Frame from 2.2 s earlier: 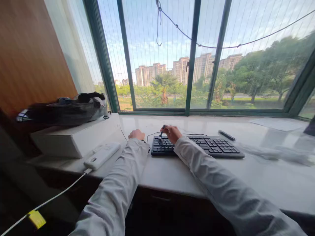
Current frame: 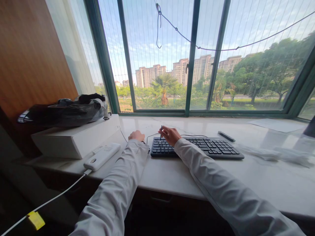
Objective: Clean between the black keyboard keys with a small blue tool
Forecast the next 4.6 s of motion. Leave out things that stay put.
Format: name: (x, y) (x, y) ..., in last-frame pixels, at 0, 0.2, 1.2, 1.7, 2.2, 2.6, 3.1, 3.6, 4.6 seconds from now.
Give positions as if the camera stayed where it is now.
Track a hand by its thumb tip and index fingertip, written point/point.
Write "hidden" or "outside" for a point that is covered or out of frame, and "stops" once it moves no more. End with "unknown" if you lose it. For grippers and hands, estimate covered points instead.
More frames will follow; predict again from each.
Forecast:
right hand: (159, 132)/(159, 134) (156, 136)/(158, 138) (159, 134)/(159, 137) (159, 135)/(160, 138) (163, 129)/(163, 132) (162, 131)/(162, 134) (162, 132)/(162, 134) (160, 134)/(162, 138) (165, 130)/(165, 132)

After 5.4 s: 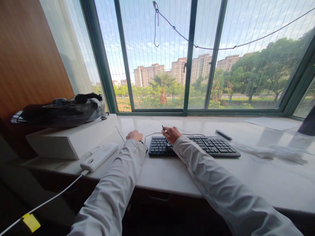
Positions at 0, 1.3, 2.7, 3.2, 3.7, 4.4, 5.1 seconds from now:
small blue cleaning brush: (164, 131) (169, 130) (173, 128) (171, 130) (170, 131) (185, 127) (178, 136)
right hand: (162, 131)/(162, 135) (167, 128)/(166, 130) (171, 125)/(170, 128) (169, 128)/(168, 131) (168, 130)/(168, 133) (181, 125)/(182, 129) (175, 136)/(176, 139)

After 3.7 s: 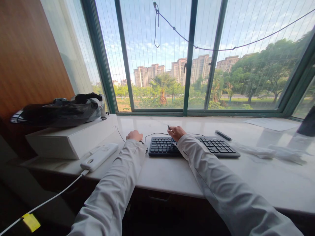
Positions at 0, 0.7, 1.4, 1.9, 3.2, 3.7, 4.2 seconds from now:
small blue cleaning brush: (170, 131) (185, 128) (178, 136) (180, 133) (183, 133) (182, 133) (186, 130)
right hand: (168, 130)/(168, 133) (181, 125)/(181, 129) (175, 136)/(176, 140) (178, 132)/(177, 134) (180, 130)/(180, 135) (179, 132)/(179, 137) (183, 128)/(183, 133)

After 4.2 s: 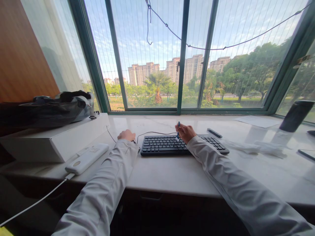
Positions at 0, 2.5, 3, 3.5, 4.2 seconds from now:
small blue cleaning brush: (179, 128) (184, 130) stops
right hand: (176, 126)/(175, 131) (181, 128)/(182, 134) (182, 125)/(182, 129) (183, 128)/(184, 134) (183, 126)/(182, 130)

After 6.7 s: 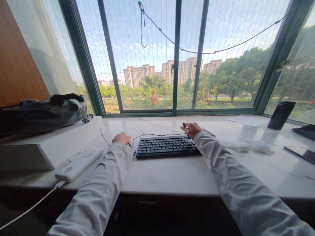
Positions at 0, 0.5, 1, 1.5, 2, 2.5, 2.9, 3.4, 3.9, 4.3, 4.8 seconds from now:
small blue cleaning brush: (186, 129) (183, 132) (185, 128) (183, 129) (182, 129) (190, 128) (193, 131) stops
left hand: (130, 139)/(127, 140) (130, 139)/(127, 140) (129, 138)/(127, 140) (130, 137)/(128, 140) (135, 133)/(134, 135) (138, 132)/(136, 135) (140, 132)/(137, 135) (141, 131)/(137, 133) (138, 131)/(135, 133) (137, 132)/(135, 135) (139, 133)/(137, 137)
right hand: (181, 127)/(182, 130) (178, 132)/(180, 135) (180, 128)/(181, 131) (178, 129)/(180, 131) (178, 129)/(180, 132) (188, 125)/(188, 130) (190, 128)/(189, 133) stops

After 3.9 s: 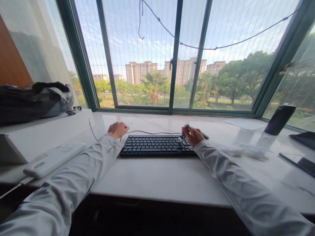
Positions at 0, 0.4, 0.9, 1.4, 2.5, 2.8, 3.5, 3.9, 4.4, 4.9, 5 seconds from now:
small blue cleaning brush: (186, 131) (185, 131) (185, 132) (185, 134) (180, 136) (183, 131) (185, 132) (181, 137) (181, 136) (180, 136) (178, 136)
right hand: (183, 128)/(183, 134) (183, 128)/(184, 134) (182, 129)/(182, 135) (182, 130)/(181, 136) (177, 131)/(178, 139) (180, 127)/(181, 134) (181, 128)/(182, 135) (178, 129)/(180, 138) (177, 132)/(181, 140) (177, 130)/(178, 138) (176, 131)/(177, 138)

